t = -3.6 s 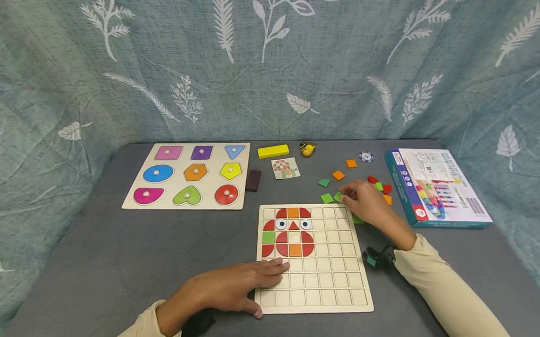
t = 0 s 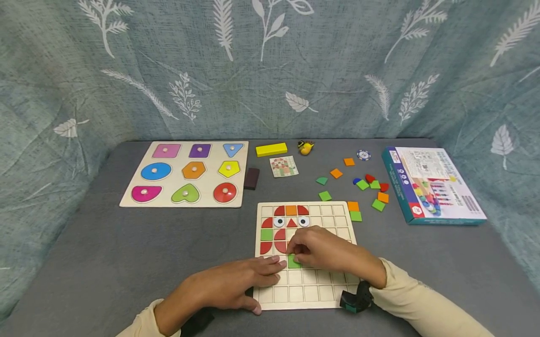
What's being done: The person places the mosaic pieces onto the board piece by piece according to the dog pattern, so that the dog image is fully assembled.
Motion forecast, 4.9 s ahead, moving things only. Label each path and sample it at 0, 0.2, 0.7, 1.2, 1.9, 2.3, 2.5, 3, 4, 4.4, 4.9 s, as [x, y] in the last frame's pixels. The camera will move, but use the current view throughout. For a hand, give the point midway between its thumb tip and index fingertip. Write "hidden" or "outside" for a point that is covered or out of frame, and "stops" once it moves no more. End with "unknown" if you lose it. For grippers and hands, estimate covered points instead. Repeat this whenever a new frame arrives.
green square tile: [356, 216] [356, 216] [356, 216] [356, 216] [356, 217] [359, 218] [361, 217] [342, 216] [297, 272] [296, 277] [295, 278]
right hand: [281, 252] [285, 248] [313, 225] [340, 210] [343, 212] [346, 214] [346, 213] [328, 213] [284, 263] [281, 267] [282, 263]

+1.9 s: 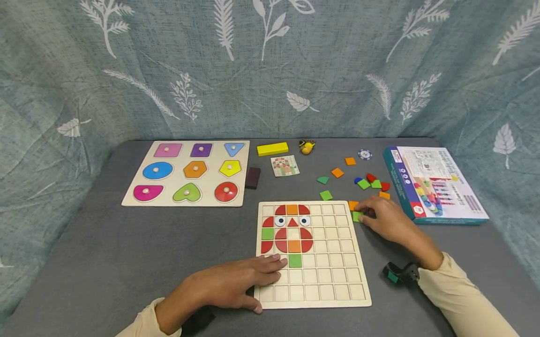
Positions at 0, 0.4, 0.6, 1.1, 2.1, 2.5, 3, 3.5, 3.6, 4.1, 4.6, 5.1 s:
green square tile: [357, 216] [360, 217] [362, 216] [343, 216] [298, 271] [297, 276] stops
right hand: [344, 212] [347, 214] [347, 212] [329, 213] [284, 262] [282, 266] [283, 262] [297, 222] [301, 213] [312, 194] [315, 190] [319, 190]

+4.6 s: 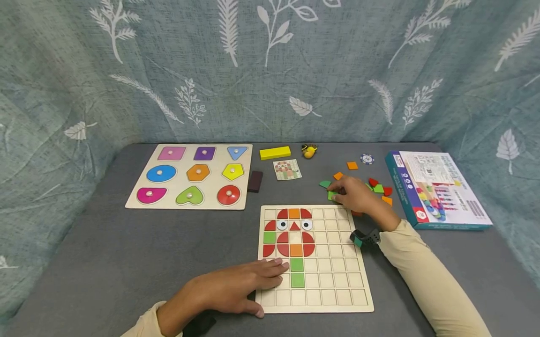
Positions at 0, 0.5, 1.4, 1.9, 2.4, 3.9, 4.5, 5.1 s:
green square tile: [332, 196] [335, 197] [310, 255] [298, 276] [299, 298] stops
right hand: [317, 194] [321, 193] [297, 247] [287, 268] [284, 286] [333, 211] [341, 206] [342, 204]

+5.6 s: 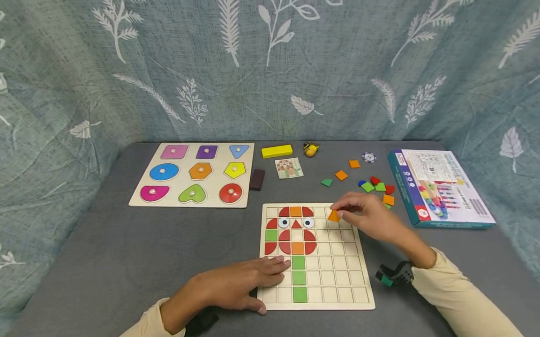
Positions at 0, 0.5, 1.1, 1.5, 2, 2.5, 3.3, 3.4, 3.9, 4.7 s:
orange square tile: [334, 216] [318, 235] [313, 262] stops
orange square tile: [389, 199] [389, 199] [389, 199] [389, 199] [389, 199] [389, 199] [382, 200] [379, 199] [378, 200] [369, 202]
right hand: [322, 210] [305, 229] [299, 255] [298, 255] [321, 235] [342, 210] [362, 196] [362, 196] [364, 197] [351, 199]

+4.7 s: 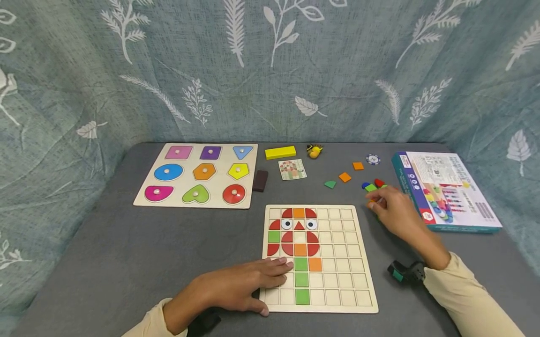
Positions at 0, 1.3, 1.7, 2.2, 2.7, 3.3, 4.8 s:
orange square tile: [373, 203] [321, 269] [317, 279] stops
right hand: [354, 200] [306, 261] [301, 271] [300, 269] [313, 227] [332, 190] [333, 178]

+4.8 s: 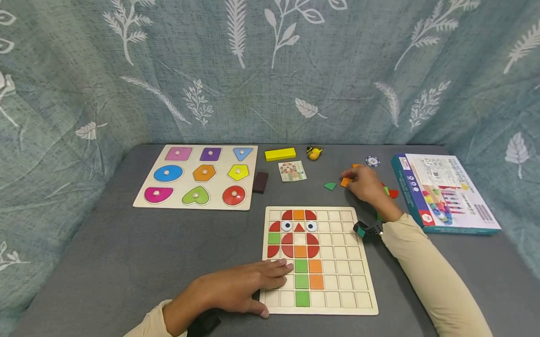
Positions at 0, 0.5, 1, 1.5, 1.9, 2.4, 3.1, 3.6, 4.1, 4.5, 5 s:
red quarter-circle tile: hidden hidden hidden hidden hidden hidden hidden [379, 181] [371, 179] [355, 187] [335, 207]
right hand: [333, 180] [331, 183] [335, 183] [346, 182] [353, 183] [365, 180] [362, 181] [365, 174] [357, 175] [341, 185] [322, 203]

